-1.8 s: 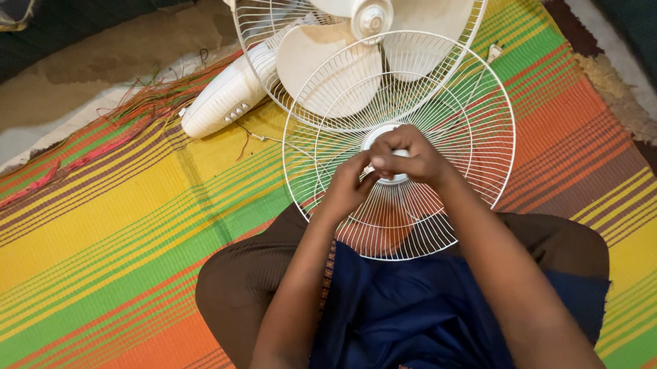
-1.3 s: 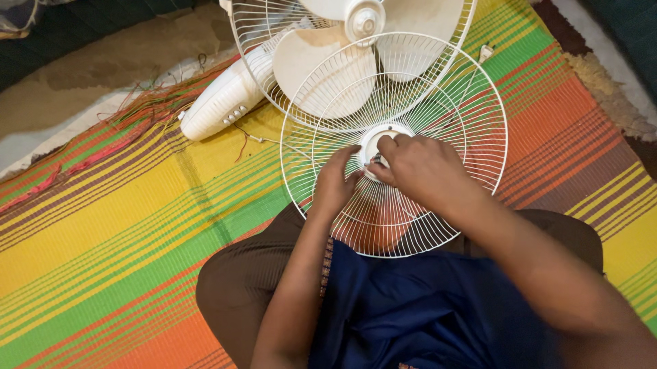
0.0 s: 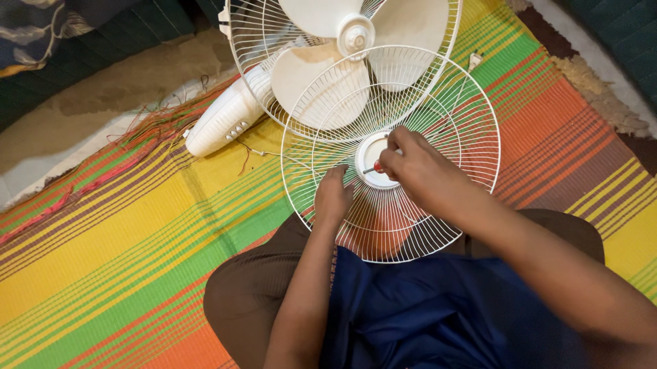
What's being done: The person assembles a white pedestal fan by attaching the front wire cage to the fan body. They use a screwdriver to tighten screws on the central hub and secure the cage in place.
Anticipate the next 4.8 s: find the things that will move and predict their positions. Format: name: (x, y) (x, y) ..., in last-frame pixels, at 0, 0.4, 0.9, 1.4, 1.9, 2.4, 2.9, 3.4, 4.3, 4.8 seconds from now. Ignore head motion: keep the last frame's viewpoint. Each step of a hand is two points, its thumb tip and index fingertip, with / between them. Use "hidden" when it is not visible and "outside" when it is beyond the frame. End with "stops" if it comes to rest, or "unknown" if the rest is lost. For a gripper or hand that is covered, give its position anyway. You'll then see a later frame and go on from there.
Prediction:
screwdriver with stars-and-stripes handle: (380, 166) (380, 162) (380, 165) (375, 169) (388, 167) (397, 177) (406, 176) (431, 190) (440, 201) (475, 193)
left hand: (350, 188)/(346, 165) (352, 188)/(347, 166) (352, 189)/(348, 166) (352, 190)/(348, 167) (352, 190)/(347, 167) (358, 195)/(354, 170) (363, 192)/(360, 169) (353, 186)/(350, 170) (362, 187)/(363, 178) (368, 197)/(366, 192)
right hand: (398, 174)/(388, 166) (390, 168)/(383, 141) (380, 182)/(374, 153) (400, 180)/(375, 178) (410, 174)/(388, 164) (396, 183)/(414, 170) (413, 190)/(424, 172) (448, 199)/(455, 183) (457, 213)/(460, 198) (486, 199)/(508, 183)

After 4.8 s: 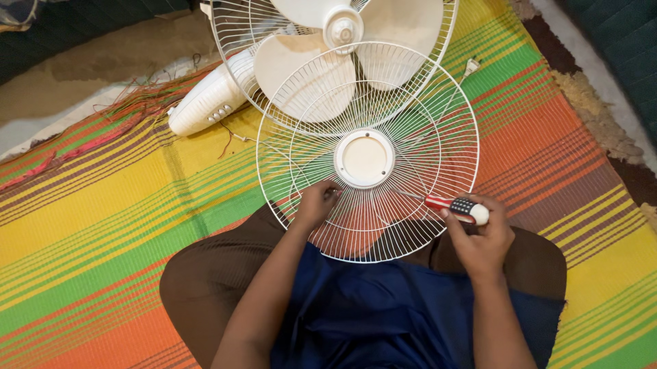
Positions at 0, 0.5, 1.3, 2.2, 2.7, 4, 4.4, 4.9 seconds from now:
screwdriver with stars-and-stripes handle: (436, 203) (429, 195) (422, 195) (407, 185) (407, 178) (415, 173) (419, 177) (427, 172)
left hand: (341, 194)/(340, 189) (334, 195)/(342, 188) (335, 194)/(341, 187) (336, 193)/(341, 187) (335, 193)/(338, 188) (371, 179)/(369, 173) stops
right hand: (446, 210)/(469, 197) (434, 207)/(457, 199) (427, 209)/(448, 199) (410, 205)/(413, 193) (415, 207)/(420, 193) (418, 175)/(430, 155) (430, 193)/(430, 177) (444, 181)/(443, 171)

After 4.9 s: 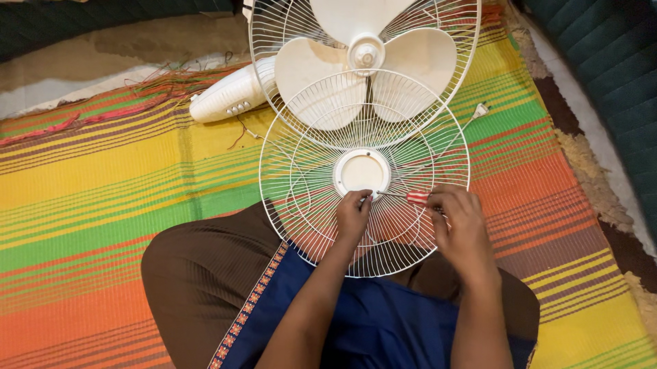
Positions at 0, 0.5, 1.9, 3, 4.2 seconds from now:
screwdriver with stars-and-stripes handle: (416, 198) (401, 200) (417, 203) (412, 209) (437, 203)
right hand: (430, 210)/(430, 200) (404, 209)/(408, 201) (429, 200)/(450, 192) (431, 227)/(422, 226) (449, 218)/(456, 208)

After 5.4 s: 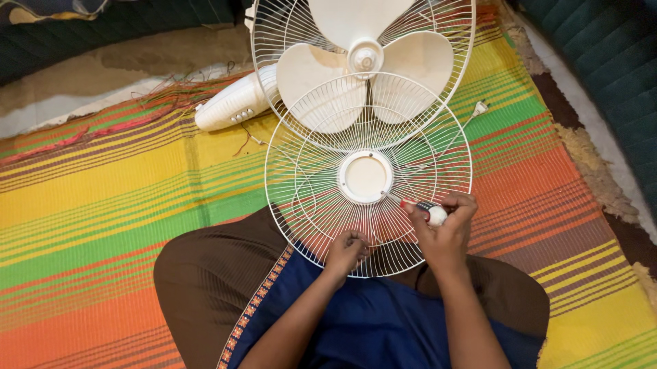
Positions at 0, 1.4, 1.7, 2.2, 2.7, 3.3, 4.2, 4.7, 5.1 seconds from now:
screwdriver with stars-and-stripes handle: (413, 207) (441, 200) (458, 196) (457, 199) (461, 198) (457, 196) (455, 197) (457, 199) (416, 177)
left hand: (362, 243)/(365, 240) (382, 210)/(373, 202) (391, 199)/(387, 189) (388, 195)/(383, 194) (360, 191)/(363, 192) (389, 215)/(379, 197) (382, 219)/(373, 184) (335, 213)/(335, 207) (344, 199)/(346, 194)
right hand: (406, 205)/(447, 198) (464, 215)/(469, 203) (481, 213)/(490, 203) (474, 212)/(480, 201) (478, 209)/(485, 198) (475, 206)/(481, 197) (470, 206)/(477, 195) (470, 204)/(489, 192) (425, 191)/(447, 182)

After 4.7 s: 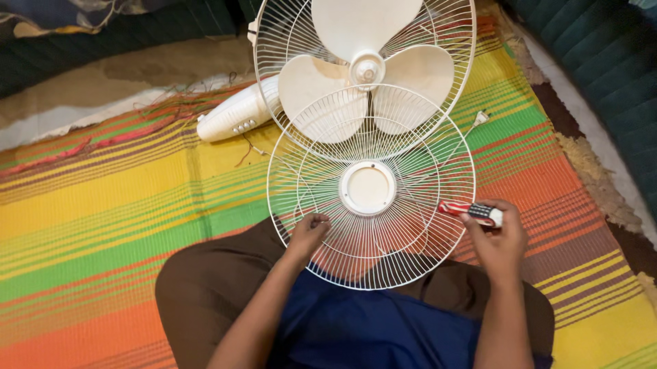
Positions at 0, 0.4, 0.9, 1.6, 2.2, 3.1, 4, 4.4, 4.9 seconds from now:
screwdriver with stars-and-stripes handle: (452, 208) (410, 186) (391, 180) (383, 178) (369, 169) (369, 172) (372, 166) (370, 169) (383, 173)
left hand: (332, 222)/(331, 217) (340, 209)/(342, 203) (335, 204)/(340, 199) (331, 205)/(336, 200) stops
right hand: (464, 213)/(483, 200) (419, 201)/(440, 191) (398, 192)/(419, 182) (388, 188)/(406, 177) (379, 187)/(377, 168) (393, 193)/(370, 181) (370, 181)/(378, 151) (378, 184)/(365, 178) (384, 178)/(395, 168)

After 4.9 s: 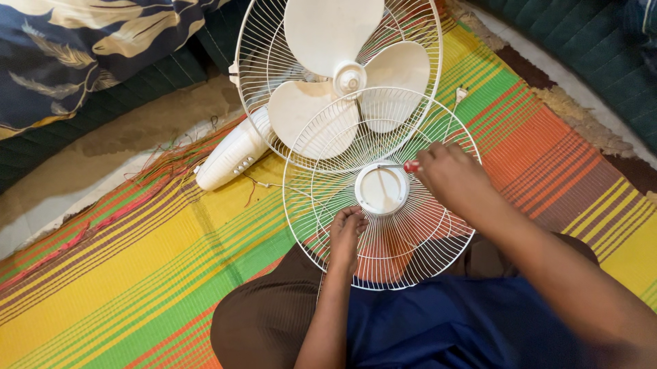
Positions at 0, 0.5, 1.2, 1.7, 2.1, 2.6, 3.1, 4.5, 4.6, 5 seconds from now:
white wire front fan grille: (382, 189) (382, 189) (382, 189) (382, 189) (382, 189) (382, 189) (382, 189) (332, 282) (334, 282) (338, 275)
screwdriver with stars-and-stripes handle: (412, 166) (408, 167) (417, 166) (419, 173) (457, 172) (498, 216) (547, 159) (506, 155) stops
round white hub cap: (381, 189) (381, 189) (381, 189) (381, 189) (381, 189) (381, 189) (381, 189) (405, 162) (418, 151) (426, 159)
left hand: (358, 216)/(360, 210) (357, 215)/(359, 209) (357, 215)/(359, 210) (359, 215)/(360, 209) (357, 214)/(361, 209) (362, 213)/(367, 215) (387, 192)/(390, 194) (317, 241)/(342, 250) (328, 236)/(350, 246) (346, 228)/(367, 240)
right hand: (415, 170)/(421, 158) (426, 181)/(404, 160) (432, 174)/(418, 151) (436, 182)/(420, 172) (470, 183)/(458, 174) (485, 225)/(483, 217) (551, 179)/(562, 168) (428, 171)/(432, 167) (445, 170)/(450, 163) (455, 167)/(460, 161)

